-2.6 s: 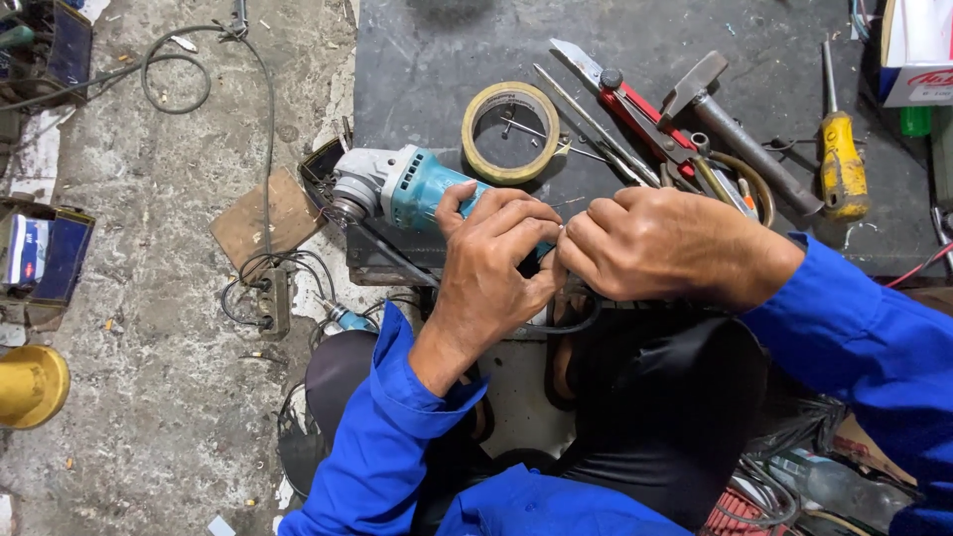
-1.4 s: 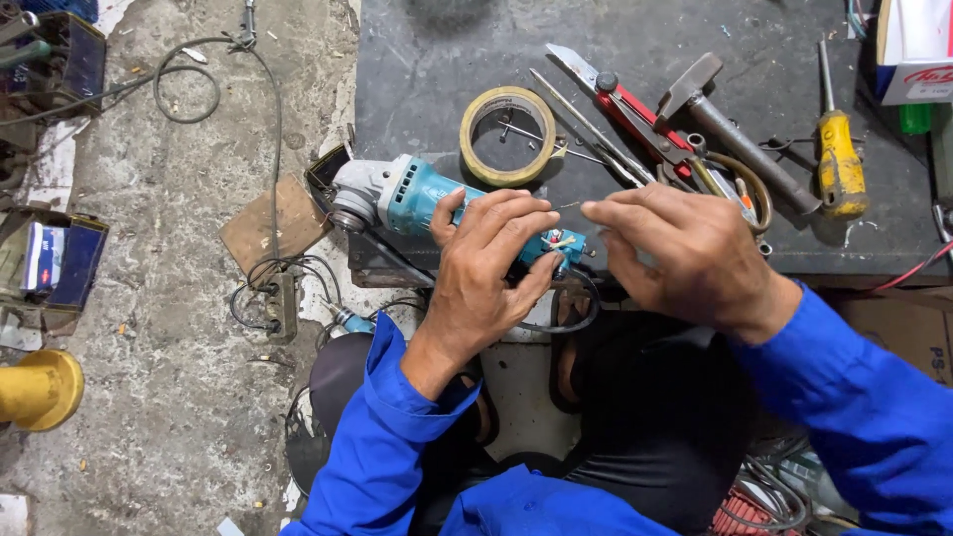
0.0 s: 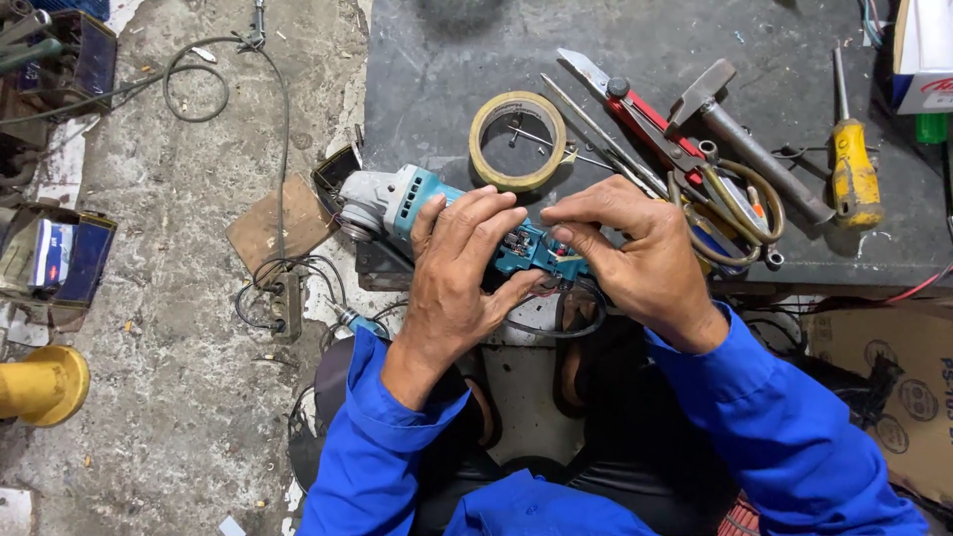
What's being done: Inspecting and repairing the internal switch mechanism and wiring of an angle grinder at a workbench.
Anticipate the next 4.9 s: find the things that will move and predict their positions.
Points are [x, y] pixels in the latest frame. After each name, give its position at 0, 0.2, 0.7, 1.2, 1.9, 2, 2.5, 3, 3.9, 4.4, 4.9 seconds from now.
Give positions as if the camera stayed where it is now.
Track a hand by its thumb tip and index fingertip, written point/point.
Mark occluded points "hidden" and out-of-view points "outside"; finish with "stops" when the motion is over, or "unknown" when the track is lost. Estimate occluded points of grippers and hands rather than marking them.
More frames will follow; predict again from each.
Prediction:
left hand: [549, 274]/[525, 211] [548, 272]/[524, 212] [550, 274]/[524, 220] [546, 237]/[539, 230] [542, 233]/[546, 227] [542, 234]/[546, 228] [538, 233]/[542, 226] [538, 234]/[543, 221] [551, 238]/[547, 219] [551, 238]/[544, 232] [542, 226]/[535, 228]
right hand: [552, 226]/[542, 209] [550, 227]/[550, 204] [556, 233]/[552, 205] [555, 237]/[550, 221] [553, 231]/[550, 233] [553, 228]/[550, 235] [546, 239]/[539, 232] [541, 238]/[540, 231] [560, 229]/[558, 243] [554, 235]/[555, 234] [548, 237]/[545, 227]

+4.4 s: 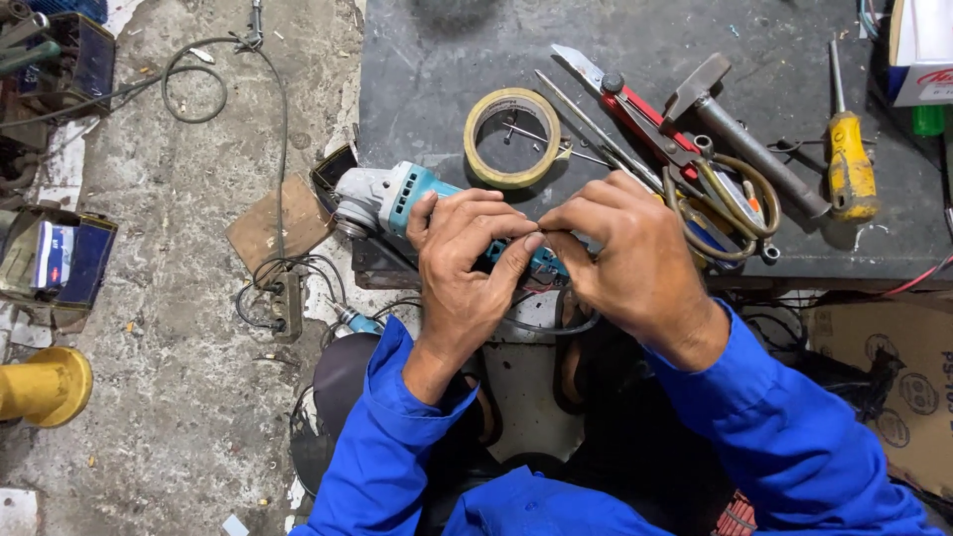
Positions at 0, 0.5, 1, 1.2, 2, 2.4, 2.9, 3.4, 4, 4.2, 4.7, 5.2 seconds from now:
large scissors with olive handles: [707, 173] [707, 173] [707, 173] [707, 173] [707, 173] [707, 173] [707, 173] [707, 173] [690, 165] [684, 161] [699, 150] [697, 160]
left hand: [543, 234]/[536, 227] [534, 222]/[528, 224] [526, 225]/[520, 229] [529, 234]/[522, 211] [528, 262]/[514, 212] [528, 261]/[513, 217] [531, 265]/[518, 224] [543, 264]/[529, 235] [541, 263]/[519, 240] stops
right hand: [547, 231]/[548, 230] [540, 233]/[537, 223] [537, 229]/[537, 230] [541, 229]/[543, 234] [536, 235]/[561, 238] [539, 236]/[559, 240] [539, 234]/[556, 237] [550, 233]/[550, 236] [661, 172]/[658, 162] [677, 182]/[689, 169] [681, 194]/[658, 189] [643, 228]/[672, 220]

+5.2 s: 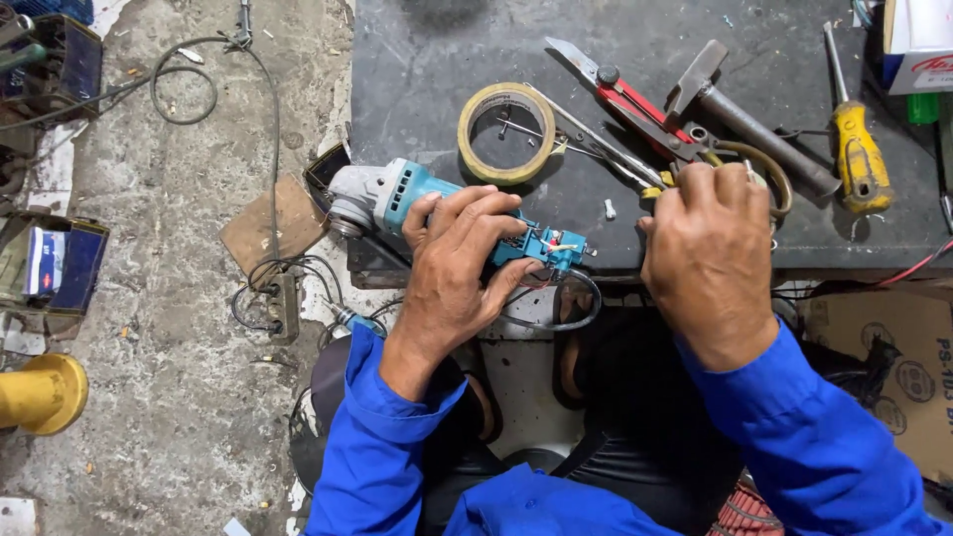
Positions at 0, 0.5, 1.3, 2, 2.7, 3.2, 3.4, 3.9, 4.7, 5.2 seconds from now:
yellow-handled needle-nose pliers: [651, 189] [644, 181] [641, 169] [662, 114] [773, 126] [681, 244] [680, 241] [633, 153] [618, 225] [616, 228]
long blue-handled screwdriver: [614, 152] [614, 152] [614, 152] [702, 272] [661, 202] [661, 202] [661, 202] [602, 120] [619, 144] [619, 144]
right hand: [642, 222]/[671, 213] [670, 221]/[662, 215] [661, 206]/[651, 190] [710, 124]/[692, 103] [809, 119]/[770, 135] [668, 277]/[711, 257] [682, 268]/[710, 263] [645, 166]/[646, 134] [654, 220]/[626, 195] [655, 224]/[623, 199]

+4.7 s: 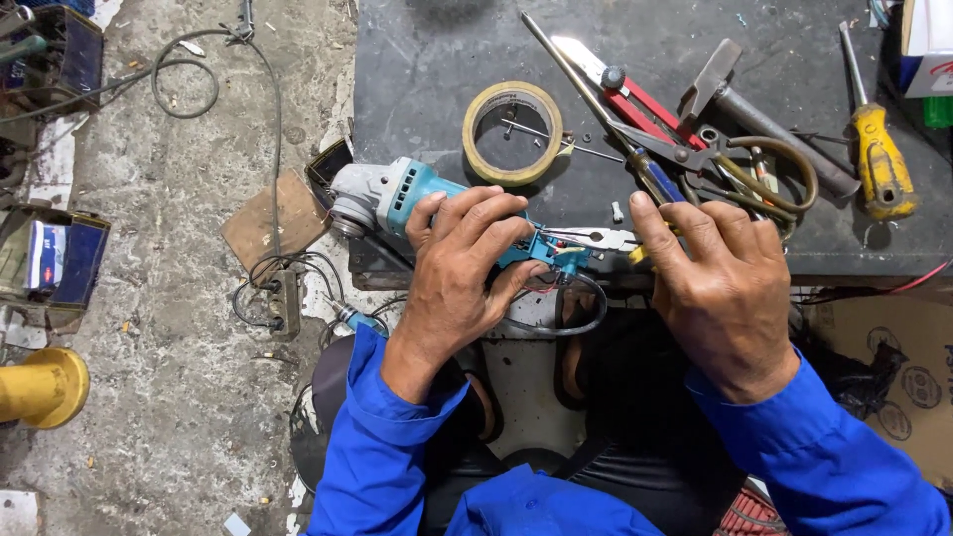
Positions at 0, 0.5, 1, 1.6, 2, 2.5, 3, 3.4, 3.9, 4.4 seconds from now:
right hand: [663, 226]/[635, 200] [665, 230]/[632, 204] [668, 246]/[640, 221] [659, 245]/[632, 207] [663, 254]/[630, 214] [665, 265]/[627, 217] [667, 259]/[643, 242] [663, 255]/[648, 247] stops

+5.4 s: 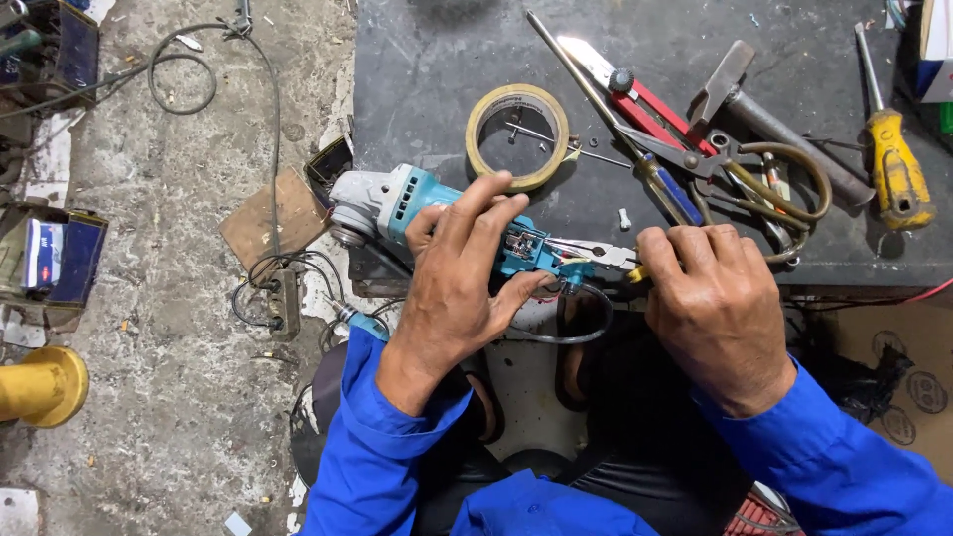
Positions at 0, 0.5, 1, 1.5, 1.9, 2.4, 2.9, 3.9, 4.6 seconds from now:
yellow-handled needle-nose pliers: [636, 264] [633, 265] [633, 264] [657, 242] [642, 250] [636, 252] [633, 255] [618, 243] [615, 237]
left hand: [553, 276]/[524, 204] [551, 276]/[523, 217] [552, 272]/[523, 215] [551, 270]/[527, 239] [550, 270]/[524, 234] [550, 272]/[523, 236] [549, 274]/[521, 236] [590, 237]/[528, 224] [570, 242]/[527, 220]
right hand: [677, 251]/[653, 245] [671, 261]/[659, 266] [677, 266]/[664, 267] [689, 235]/[667, 191] [676, 237]/[651, 201] [671, 232]/[646, 202] [678, 230]/[648, 206] [680, 200]/[687, 240] [631, 181]/[660, 164]

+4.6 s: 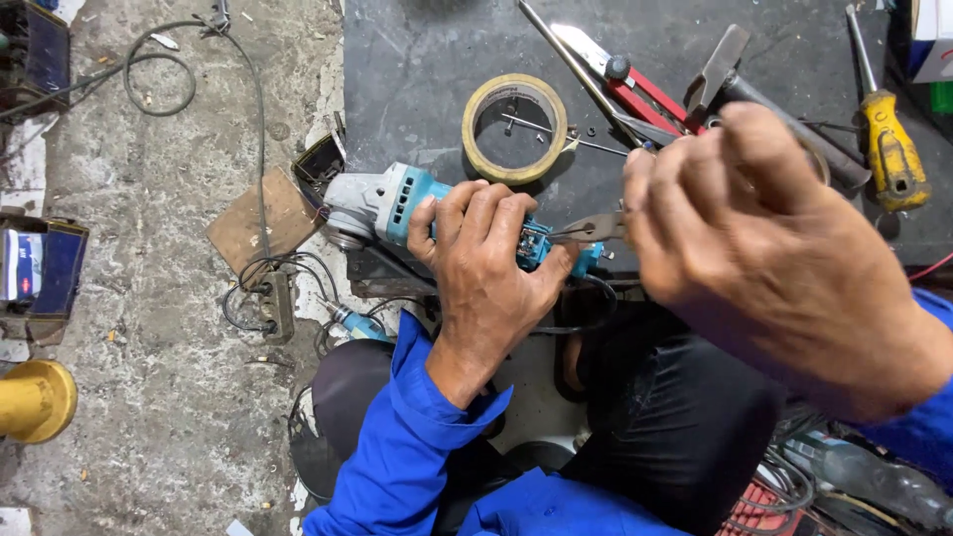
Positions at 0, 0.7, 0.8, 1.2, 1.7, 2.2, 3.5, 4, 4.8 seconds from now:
teal angle grinder: [436, 210] [439, 208] [438, 208] [437, 207] [437, 208] [436, 207] [439, 210] [456, 218] [456, 215]
yellow-handled needle-nose pliers: [627, 226] [644, 226] [642, 227] [635, 230] [630, 232] [626, 234] [643, 209] [704, 128] [724, 146]
left hand: [577, 232]/[532, 212] [593, 235]/[534, 209] [594, 235]/[535, 209] [587, 230]/[532, 210] [581, 230]/[532, 208] [586, 232]/[532, 207] [603, 254]/[531, 207] [511, 258]/[513, 206] [525, 284]/[512, 173]
right hand: [643, 168]/[671, 150] [682, 196]/[664, 158] [679, 190]/[666, 159] [676, 205]/[657, 163] [664, 206]/[650, 155] [664, 213]/[647, 165] [669, 165]/[677, 140] [673, 154]/[737, 132] [542, 281]/[564, 243]

